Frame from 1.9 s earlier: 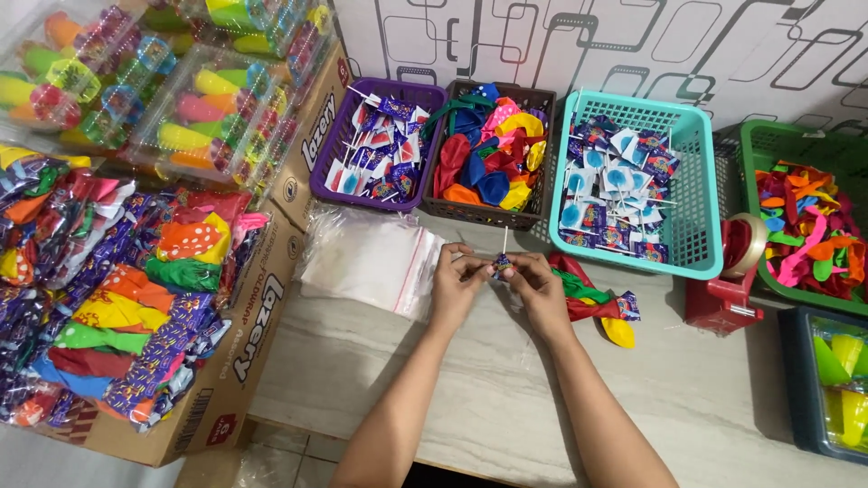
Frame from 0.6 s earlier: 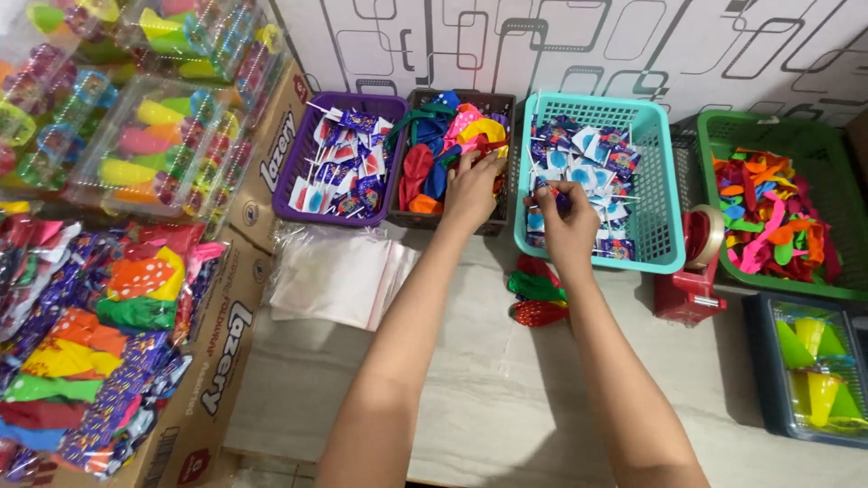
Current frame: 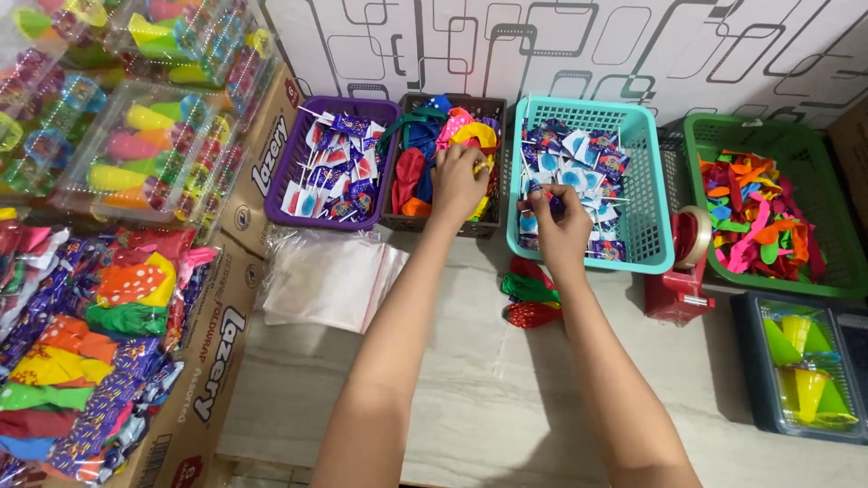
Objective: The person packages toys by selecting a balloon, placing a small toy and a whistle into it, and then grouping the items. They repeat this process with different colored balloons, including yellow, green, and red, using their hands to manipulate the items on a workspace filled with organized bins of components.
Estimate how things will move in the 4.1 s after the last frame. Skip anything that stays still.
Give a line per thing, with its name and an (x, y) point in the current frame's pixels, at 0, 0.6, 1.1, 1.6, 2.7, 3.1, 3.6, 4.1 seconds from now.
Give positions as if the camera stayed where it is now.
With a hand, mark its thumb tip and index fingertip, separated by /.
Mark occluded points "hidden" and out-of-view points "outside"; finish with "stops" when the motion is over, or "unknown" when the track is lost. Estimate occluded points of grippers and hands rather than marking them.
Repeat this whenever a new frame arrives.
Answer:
purple-wrapped lollipop: (556, 205) (511, 235) (501, 282) (495, 290) (502, 291) (502, 294) stops
yellow polka-dot balloon: (481, 168) (477, 201) (455, 282) (457, 282) (446, 285) (437, 281) (440, 283) (443, 287)
left hand: (485, 170)/(484, 167) (464, 185)/(470, 176) (436, 263)/(448, 250) (437, 277)/(439, 258) (463, 284)/(462, 283) (447, 274)/(450, 270) (454, 276)/(454, 271) (461, 282)/(461, 276)
right hand: (536, 194)/(535, 191) (515, 230)/(505, 226) (503, 276)/(501, 274) (495, 290)/(494, 284) (495, 294)/(494, 288) (492, 297)/(494, 288) (491, 302)/(492, 294) (489, 302)/(489, 295)

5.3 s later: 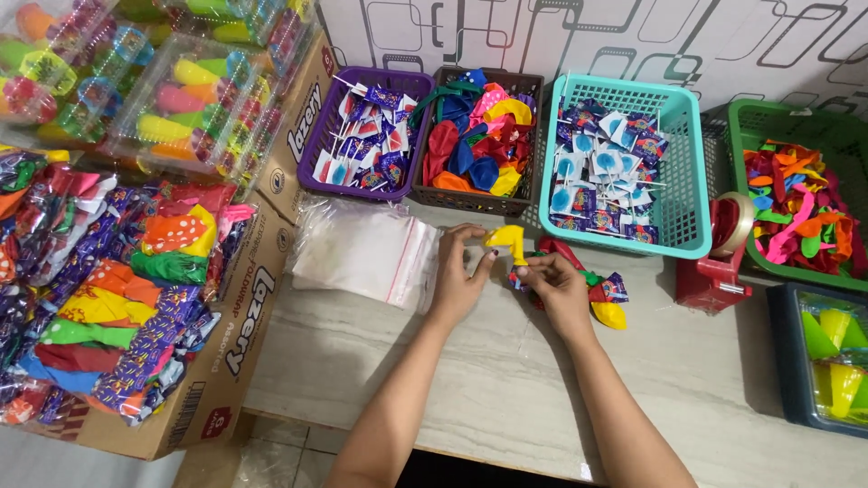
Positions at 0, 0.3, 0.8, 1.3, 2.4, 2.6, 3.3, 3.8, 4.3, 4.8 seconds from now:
left hand: (494, 253)/(483, 235) (510, 264)/(510, 259) (504, 261)/(505, 259) (504, 262)/(506, 261) (505, 270)/(504, 266) (507, 274)/(505, 271) (510, 271)/(519, 255) (509, 260)/(516, 238) (496, 253)/(500, 246) (507, 263)/(507, 261)

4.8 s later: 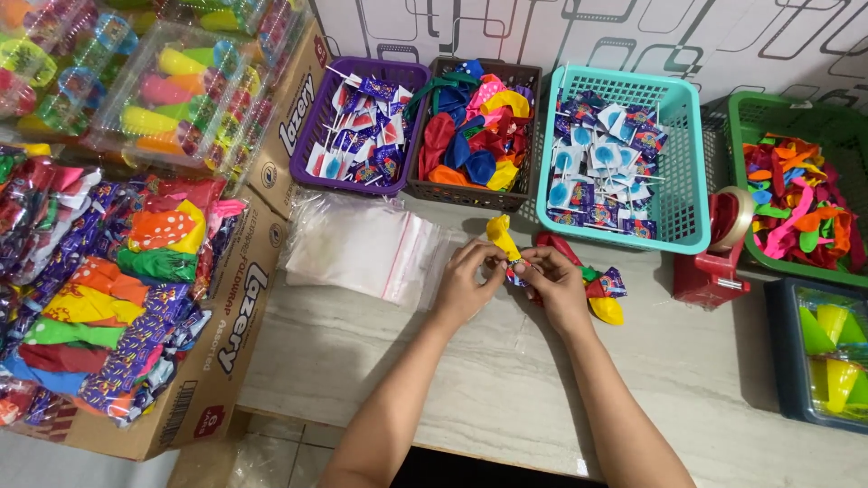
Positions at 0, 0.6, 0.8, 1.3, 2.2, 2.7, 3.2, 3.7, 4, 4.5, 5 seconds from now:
left hand: (504, 260)/(504, 258) (499, 251)/(506, 231) (502, 253)/(505, 232) (506, 265)/(505, 260) (503, 267)/(504, 264) (504, 267)/(506, 263) (512, 275)/(507, 275) (510, 273)/(516, 271) (519, 269)/(513, 256) (513, 267)/(518, 242) (516, 275)/(517, 243)

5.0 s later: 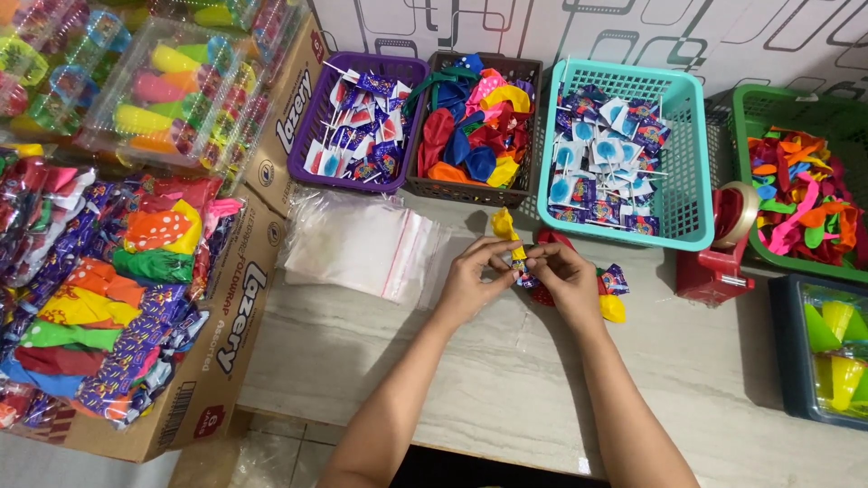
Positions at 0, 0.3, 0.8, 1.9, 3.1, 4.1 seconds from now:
left hand: (517, 273)/(518, 241) (518, 276)/(517, 238) (517, 278)/(516, 237) (515, 267)/(513, 231) (512, 264)/(517, 231) (503, 259)/(506, 256)

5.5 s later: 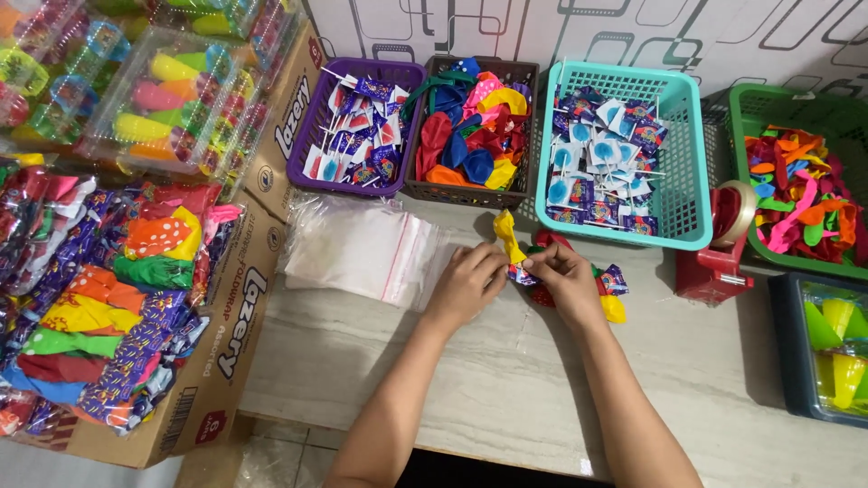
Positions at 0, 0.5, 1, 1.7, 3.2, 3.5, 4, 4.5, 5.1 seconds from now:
yellow polka-dot balloon: (507, 233) (511, 231) (505, 241) (498, 256) (503, 232) (505, 234) (494, 240) (494, 235) (504, 237)
left hand: (507, 266)/(510, 265) (515, 277)/(514, 256) (503, 255)/(512, 236) (479, 243)/(476, 223) (510, 262)/(510, 261) (509, 264)/(509, 260) (506, 269)/(504, 271) (506, 271)/(508, 267) (513, 272)/(509, 244)

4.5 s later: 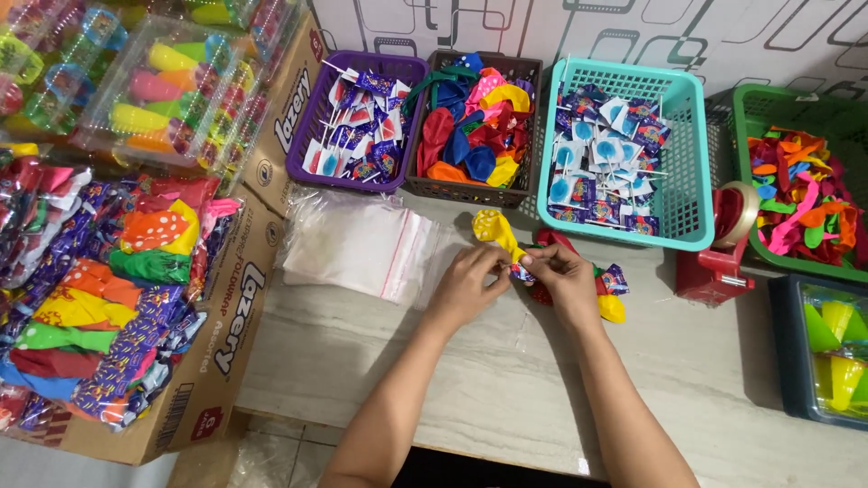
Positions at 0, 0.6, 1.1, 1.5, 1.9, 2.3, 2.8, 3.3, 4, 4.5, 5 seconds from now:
purple-wrapped lollipop: (522, 272) (518, 274) (513, 279) (511, 276) (513, 272) (517, 279) (538, 268) (630, 274) (629, 280) (614, 283) (622, 270)
yellow polka-dot balloon: (496, 232) (506, 234) (502, 235) (506, 231) (504, 227) (501, 238) (488, 246) (561, 258) (571, 277) (574, 278) (587, 267)
bunch of red, green and yellow balloon lollipops: (593, 274) (593, 274) (593, 274) (593, 274) (593, 274) (593, 274) (593, 274) (593, 274) (593, 274) (585, 292) (605, 280)
left hand: (508, 267)/(510, 264) (515, 269)/(512, 241) (512, 280)/(510, 251) (511, 273)/(511, 247) (513, 271)/(510, 241) (505, 262)/(502, 221) (478, 235)/(471, 215) (529, 249)/(521, 233) (534, 271)/(542, 261) (562, 315)/(574, 262) (576, 279)/(587, 248)
right hand: (523, 258)/(528, 252) (521, 259)/(519, 252) (518, 269)/(518, 264) (519, 262)/(516, 262) (523, 261)/(522, 250) (523, 264)/(518, 257) (526, 279)/(531, 256) (617, 275)/(629, 256) (632, 284)/(645, 271) (590, 306)/(602, 259) (635, 290)/(632, 261)

